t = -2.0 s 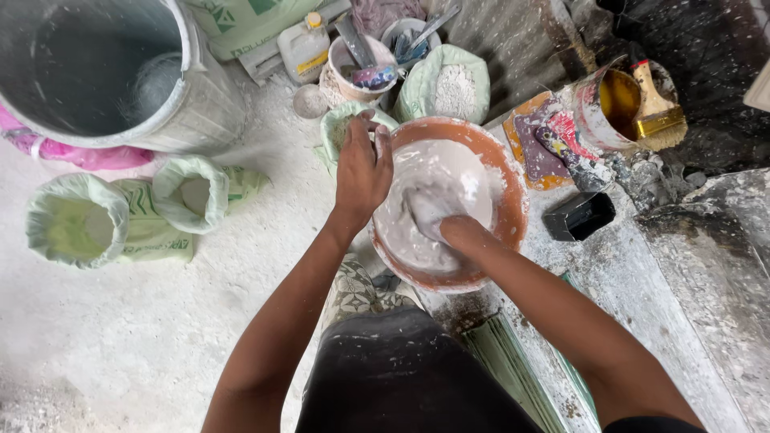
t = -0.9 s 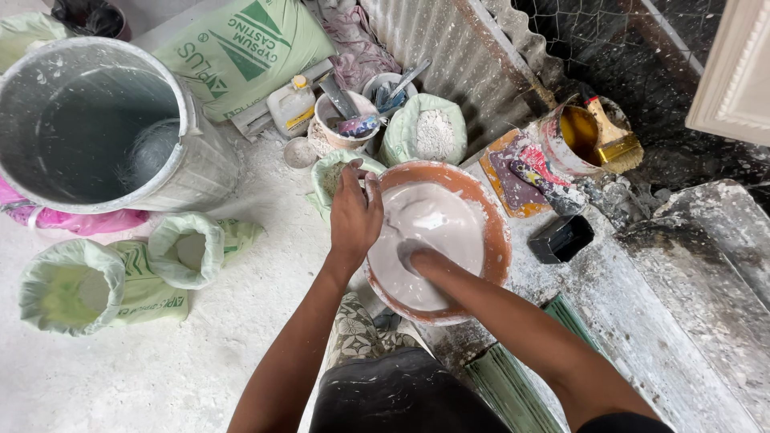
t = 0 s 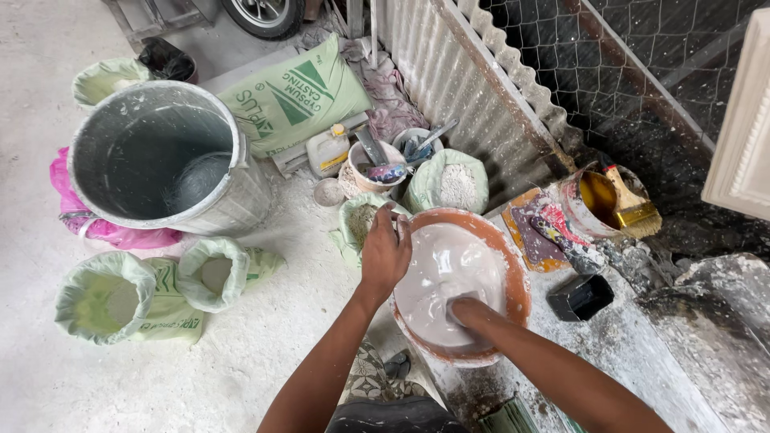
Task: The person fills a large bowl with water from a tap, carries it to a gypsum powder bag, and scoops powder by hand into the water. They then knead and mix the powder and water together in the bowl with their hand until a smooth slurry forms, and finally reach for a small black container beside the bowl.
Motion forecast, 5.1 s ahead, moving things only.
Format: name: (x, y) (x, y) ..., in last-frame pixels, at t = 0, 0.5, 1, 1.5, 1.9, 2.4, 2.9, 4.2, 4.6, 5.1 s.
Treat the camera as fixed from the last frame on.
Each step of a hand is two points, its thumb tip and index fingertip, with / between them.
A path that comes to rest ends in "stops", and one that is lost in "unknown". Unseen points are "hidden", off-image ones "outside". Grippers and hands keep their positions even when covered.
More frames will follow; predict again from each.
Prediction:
left hand: (404, 218)/(392, 205) (405, 218)/(394, 206) (407, 217)/(396, 205) (407, 217)/(395, 205) (405, 219)/(394, 208) (402, 220)/(394, 207) (404, 221)/(395, 209) (418, 242)/(410, 224) stops
right hand: (447, 316)/(449, 315) (461, 308)/(461, 307) (437, 298)/(437, 296) (436, 313)/(436, 313) (455, 298)/(452, 296) (449, 323)/(447, 322) (437, 308)/(435, 306) (463, 330)/(469, 327) (423, 328)/(430, 338) (415, 301)/(424, 300)

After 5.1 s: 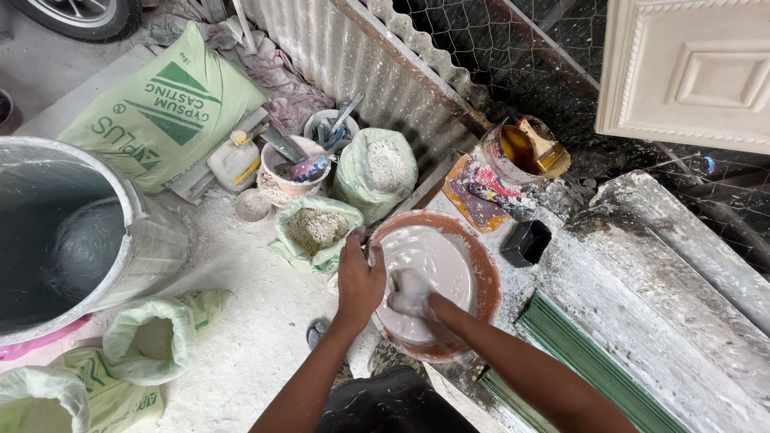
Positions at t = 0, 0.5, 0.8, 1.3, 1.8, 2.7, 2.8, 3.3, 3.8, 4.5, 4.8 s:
right hand: (386, 293)/(393, 288) (412, 322)/(414, 320) (411, 320)/(422, 321) (415, 308)/(415, 299) (417, 306)/(416, 297) (400, 303)/(399, 292) (417, 303)/(415, 292) (424, 314)/(422, 307) (398, 319)/(397, 315) (411, 312)/(408, 295) (425, 323)/(421, 307)

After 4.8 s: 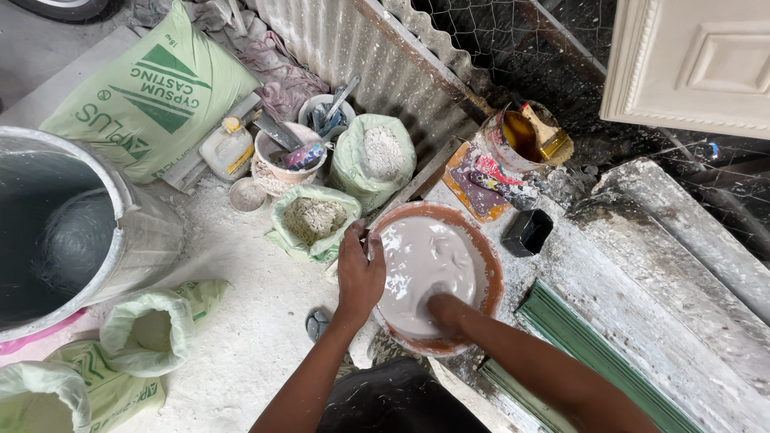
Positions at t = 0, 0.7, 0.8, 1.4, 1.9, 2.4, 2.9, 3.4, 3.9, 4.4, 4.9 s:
right hand: (425, 312)/(420, 297) (398, 314)/(392, 299) (397, 308)/(391, 291) (437, 312)/(448, 308) (403, 300)/(404, 297) (402, 288)/(391, 269) (424, 324)/(420, 308) (395, 303)/(390, 277) (388, 293)/(380, 252) (425, 320)/(424, 300) (427, 260)/(422, 257)

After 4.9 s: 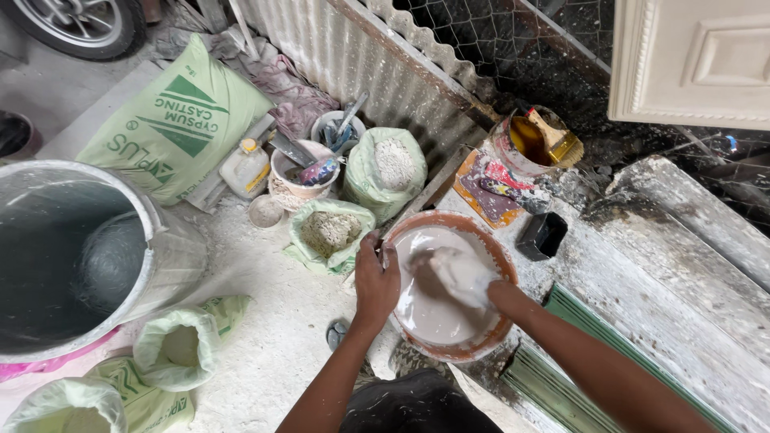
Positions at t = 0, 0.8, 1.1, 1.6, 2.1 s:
orange mixing bowl: (446, 285) (431, 253) (425, 263) (399, 266) (399, 266)
small black container: (543, 236) (543, 236) (543, 236) (521, 227) (534, 246)
left hand: (389, 246)/(375, 234) (352, 241)/(337, 232) (399, 301)/(384, 280) (518, 228)/(480, 219) (516, 234)/(504, 219)
right hand: (441, 268)/(437, 265) (423, 243)/(429, 246) (451, 276)/(445, 264) (578, 359)/(567, 349) (572, 363)/(562, 358)

